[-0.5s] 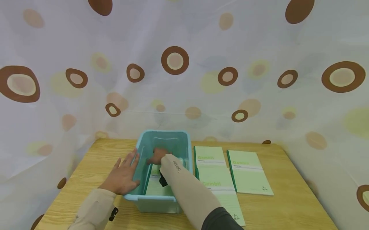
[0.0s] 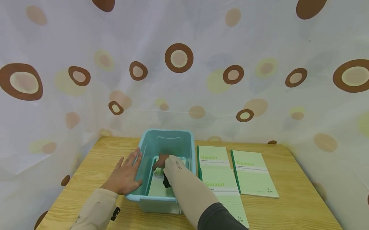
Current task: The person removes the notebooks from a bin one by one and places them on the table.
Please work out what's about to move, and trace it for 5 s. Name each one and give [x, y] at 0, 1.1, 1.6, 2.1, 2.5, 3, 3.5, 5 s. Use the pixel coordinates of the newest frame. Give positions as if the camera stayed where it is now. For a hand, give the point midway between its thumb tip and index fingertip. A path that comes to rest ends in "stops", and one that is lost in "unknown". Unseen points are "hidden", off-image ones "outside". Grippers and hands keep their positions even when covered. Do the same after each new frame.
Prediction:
light green notebook: [164, 179] [168, 173] [170, 165] [176, 147] [202, 147] [254, 170] [272, 197] [267, 212]
right hand: [160, 159] [157, 149] [157, 134] [165, 109] [193, 105] [239, 132] [250, 164] [251, 178]

